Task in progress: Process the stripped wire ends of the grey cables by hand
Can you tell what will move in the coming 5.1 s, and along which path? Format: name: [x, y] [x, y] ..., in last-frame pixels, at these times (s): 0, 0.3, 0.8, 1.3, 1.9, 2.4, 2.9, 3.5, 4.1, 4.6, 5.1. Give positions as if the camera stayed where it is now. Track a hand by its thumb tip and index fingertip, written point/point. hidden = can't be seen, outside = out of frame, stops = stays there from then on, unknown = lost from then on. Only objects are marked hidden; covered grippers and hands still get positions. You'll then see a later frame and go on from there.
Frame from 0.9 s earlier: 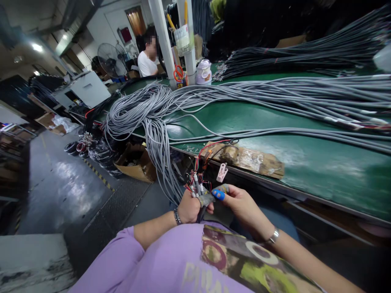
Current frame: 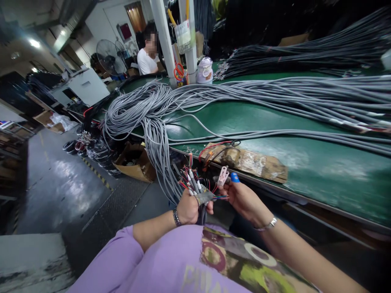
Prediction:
bundle of grey cables with stripped ends: [194, 184] [197, 182] [199, 183] [199, 187] [202, 179] [203, 181] [197, 185] [199, 182] [208, 196] [196, 189] [187, 190]
left hand: [213, 192]/[209, 199] [218, 190]/[213, 199] [221, 191]/[214, 198] [218, 196]/[212, 203] [220, 190]/[214, 196] [221, 192]/[214, 199] [217, 192]/[212, 200] [220, 189]/[215, 198] [232, 216]/[219, 218] [215, 195]/[211, 201] [208, 197]/[206, 201]
right hand: [231, 174]/[220, 184] [233, 170]/[222, 182] [229, 167]/[220, 174] [227, 172]/[219, 176] [227, 172]/[222, 177] [230, 170]/[222, 174] [229, 171]/[221, 179] [227, 169]/[221, 174] [217, 201]/[219, 203] [218, 199]/[219, 198] [213, 192]/[215, 198]

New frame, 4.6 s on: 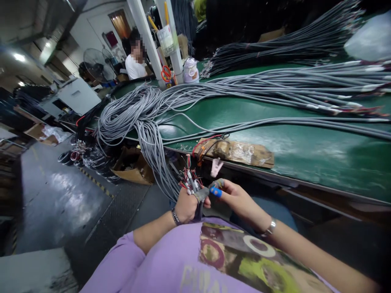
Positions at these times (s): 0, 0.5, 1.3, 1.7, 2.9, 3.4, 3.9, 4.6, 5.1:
bundle of grey cables with stripped ends: [192, 184] [184, 186] [191, 190] [185, 186] [187, 187] [192, 181] [198, 177] [192, 180] [197, 179]
left hand: [210, 187]/[207, 194] [203, 190]/[202, 195] [209, 196]/[206, 203] [200, 185]/[201, 194] [204, 187]/[203, 194] [211, 187]/[207, 193] [217, 182]/[213, 190] [212, 183]/[209, 189] [215, 181]/[214, 190]
right hand: [212, 190]/[215, 190] [208, 185]/[211, 191] [202, 191]/[206, 194] [205, 190]/[211, 195] [201, 184]/[205, 190] [223, 162]/[213, 172] [220, 160]/[213, 168] stops

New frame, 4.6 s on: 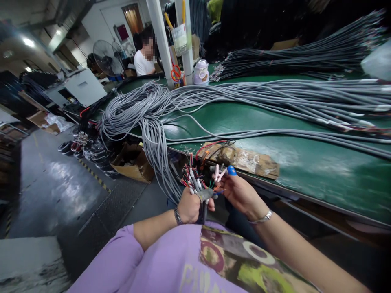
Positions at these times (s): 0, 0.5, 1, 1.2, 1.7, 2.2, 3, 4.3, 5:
bundle of grey cables with stripped ends: [194, 182] [198, 182] [194, 187] [200, 191] [194, 188] [191, 185] [199, 181] [195, 185] [196, 188]
left hand: [215, 188]/[210, 194] [217, 186]/[214, 194] [213, 191]/[209, 196] [221, 200]/[214, 207] [212, 193]/[210, 201] [210, 191]/[207, 195] [218, 186]/[215, 195] [214, 187]/[211, 195] [215, 195]/[213, 202]
right hand: [226, 166]/[216, 175] [226, 165]/[215, 173] [216, 191]/[216, 194] [213, 193]/[214, 197] [209, 191]/[211, 194] [227, 176]/[220, 184] [228, 165]/[215, 173] [230, 168]/[217, 176] [217, 191]/[214, 193]

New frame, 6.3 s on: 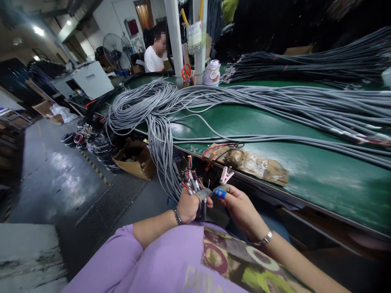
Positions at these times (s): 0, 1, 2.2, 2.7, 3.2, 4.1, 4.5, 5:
bundle of grey cables with stripped ends: [192, 184] [192, 185] [201, 180] [201, 185] [205, 193] [207, 182] [198, 185] [198, 186]
left hand: [211, 188]/[208, 195] [213, 190]/[211, 200] [223, 184]/[220, 192] [222, 190]/[218, 198] [228, 203]/[221, 212] [227, 187]/[223, 196] [220, 191]/[216, 200] [220, 194]/[216, 203]
right hand: [216, 190]/[220, 195] [214, 189]/[218, 196] [234, 169]/[219, 175] [241, 171]/[221, 180] [218, 194]/[219, 199] [230, 168]/[220, 173] [235, 181]/[225, 188] [224, 189]/[224, 195]

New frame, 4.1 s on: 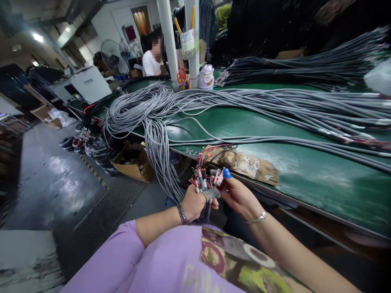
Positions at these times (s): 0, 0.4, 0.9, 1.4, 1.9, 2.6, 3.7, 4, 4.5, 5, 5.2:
bundle of grey cables with stripped ends: [201, 183] [193, 187] [193, 188] [196, 181] [199, 183] [190, 184] [186, 191] [191, 190] [196, 195] [199, 196] [189, 193]
left hand: [220, 188]/[217, 197] [213, 192]/[210, 201] [214, 195]/[210, 204] [215, 184]/[211, 193] [219, 186]/[214, 194] [209, 191]/[211, 194] [204, 201]/[204, 200] [211, 197]/[209, 200] [216, 205]/[208, 209] [217, 212]/[209, 217] [207, 200]/[203, 206]
right hand: [224, 169]/[214, 174] [228, 181]/[219, 189] [217, 190]/[218, 196] [227, 166]/[219, 174] [224, 169]/[217, 174] [234, 197]/[229, 195] [208, 204]/[209, 203] [205, 209]/[207, 205] [206, 198]/[209, 202] [205, 199]/[209, 202] [208, 195]/[215, 204]

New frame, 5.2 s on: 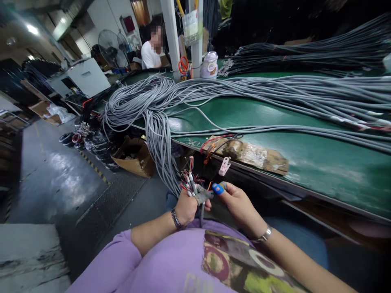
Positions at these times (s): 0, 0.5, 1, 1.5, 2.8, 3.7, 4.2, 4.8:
bundle of grey cables with stripped ends: [192, 185] [189, 182] [191, 183] [192, 184] [191, 176] [204, 175] [204, 174] [205, 169]
left hand: [212, 191]/[207, 198] [209, 189]/[204, 196] [211, 187]/[206, 195] [214, 193]/[208, 201] [209, 187]/[204, 191] [219, 192]/[210, 196] [219, 192]/[211, 195] [218, 185]/[213, 187]
right hand: [213, 185]/[220, 196] [212, 187]/[209, 188] [212, 189]/[213, 192] [228, 179]/[225, 186] [227, 179]/[224, 187] [220, 180]/[224, 184] [218, 182]/[222, 188] [230, 162]/[225, 173]

